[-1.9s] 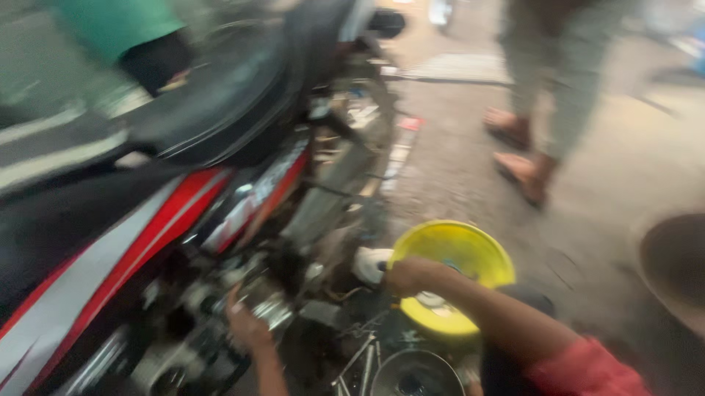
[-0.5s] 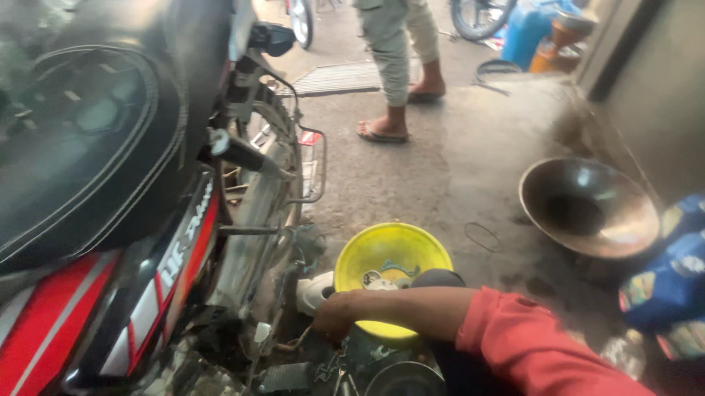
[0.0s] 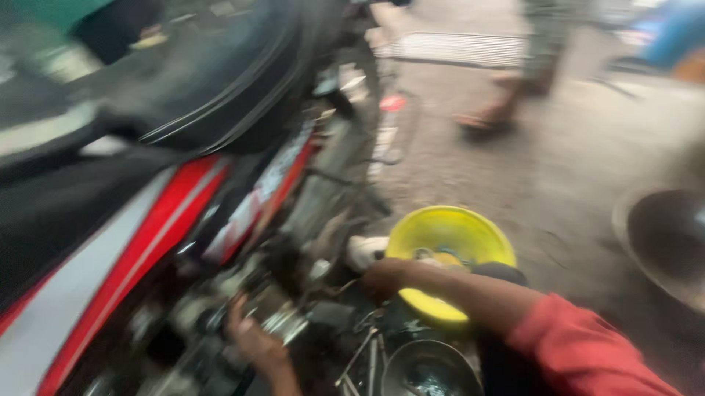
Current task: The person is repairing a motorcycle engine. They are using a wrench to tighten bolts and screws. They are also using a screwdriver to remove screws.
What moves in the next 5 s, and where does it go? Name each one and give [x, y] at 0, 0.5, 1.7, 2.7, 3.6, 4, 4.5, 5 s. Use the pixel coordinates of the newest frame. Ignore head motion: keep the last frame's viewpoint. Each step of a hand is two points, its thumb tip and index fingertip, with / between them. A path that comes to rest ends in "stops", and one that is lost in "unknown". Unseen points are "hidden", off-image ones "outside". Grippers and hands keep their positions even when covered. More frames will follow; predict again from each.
right hand: [374, 305]/[376, 298] [360, 298]/[360, 295] [358, 300]/[362, 295] [352, 299]/[356, 296] [355, 301]/[355, 298] [355, 298]/[353, 300] [356, 304]/[358, 297] [355, 307]/[356, 300]

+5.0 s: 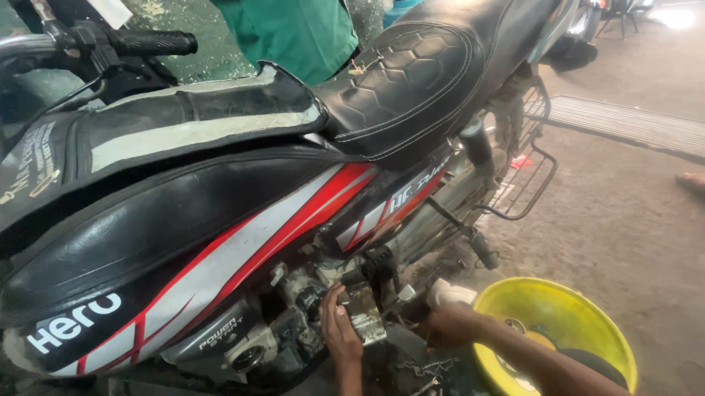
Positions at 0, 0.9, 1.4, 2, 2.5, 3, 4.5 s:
right hand: [428, 348]/[431, 342] [430, 350]/[435, 347] [441, 330]/[434, 326] [399, 304]/[400, 294] [399, 309]/[401, 303] [381, 310]/[386, 301] [388, 295]/[387, 286]

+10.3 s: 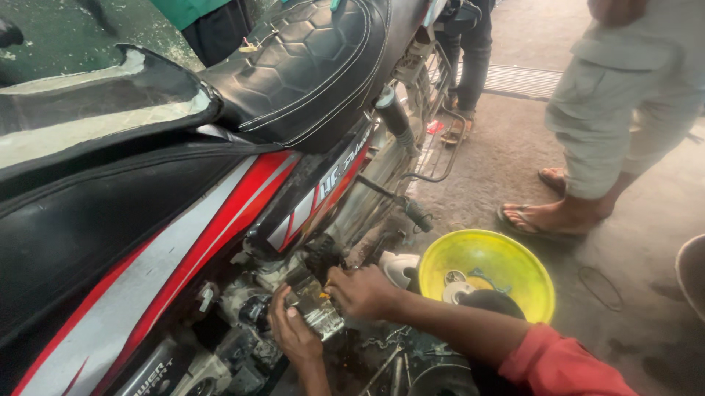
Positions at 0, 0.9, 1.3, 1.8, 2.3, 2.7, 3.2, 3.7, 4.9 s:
small yellow tool: [325, 294] [334, 283] [332, 287] [326, 297] hidden hidden hidden hidden hidden
left hand: [289, 307]/[286, 287] [291, 306]/[287, 287] [291, 307]/[287, 288] [290, 307]/[288, 286] [291, 307]/[288, 287] [291, 306]/[288, 287] [291, 306]/[287, 286] [290, 306]/[287, 287] [292, 323]/[280, 294]
right hand: [329, 291]/[335, 279] [330, 290]/[334, 282] [330, 291]/[334, 283] [329, 292]/[333, 288] [334, 288]/[333, 282] [333, 291]/[331, 286] [334, 297]/[331, 288] [332, 296]/[330, 288] [337, 302]/[331, 292]

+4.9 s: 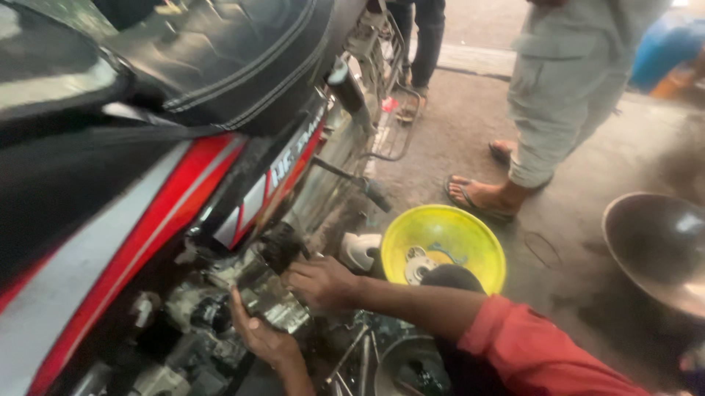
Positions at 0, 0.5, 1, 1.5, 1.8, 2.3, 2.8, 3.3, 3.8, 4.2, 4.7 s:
right hand: [298, 292]/[291, 283] [293, 287]/[285, 271] [290, 290]/[273, 271] [291, 288]/[269, 284] [292, 290]/[263, 289] [289, 287]/[273, 277] [286, 293]/[270, 288] [290, 291]/[272, 282] [292, 289]/[276, 275] [287, 287]/[273, 267] [287, 287]/[279, 268]

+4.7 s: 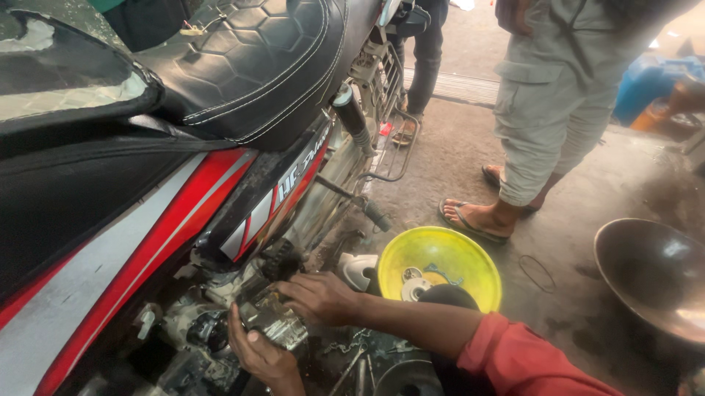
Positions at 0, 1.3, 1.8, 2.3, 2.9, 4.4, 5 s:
right hand: [286, 305]/[278, 285] [288, 305]/[281, 284] [292, 302]/[287, 289] [286, 284]/[277, 265] [288, 283]/[282, 266] [286, 302]/[285, 297] [288, 296]/[284, 290]

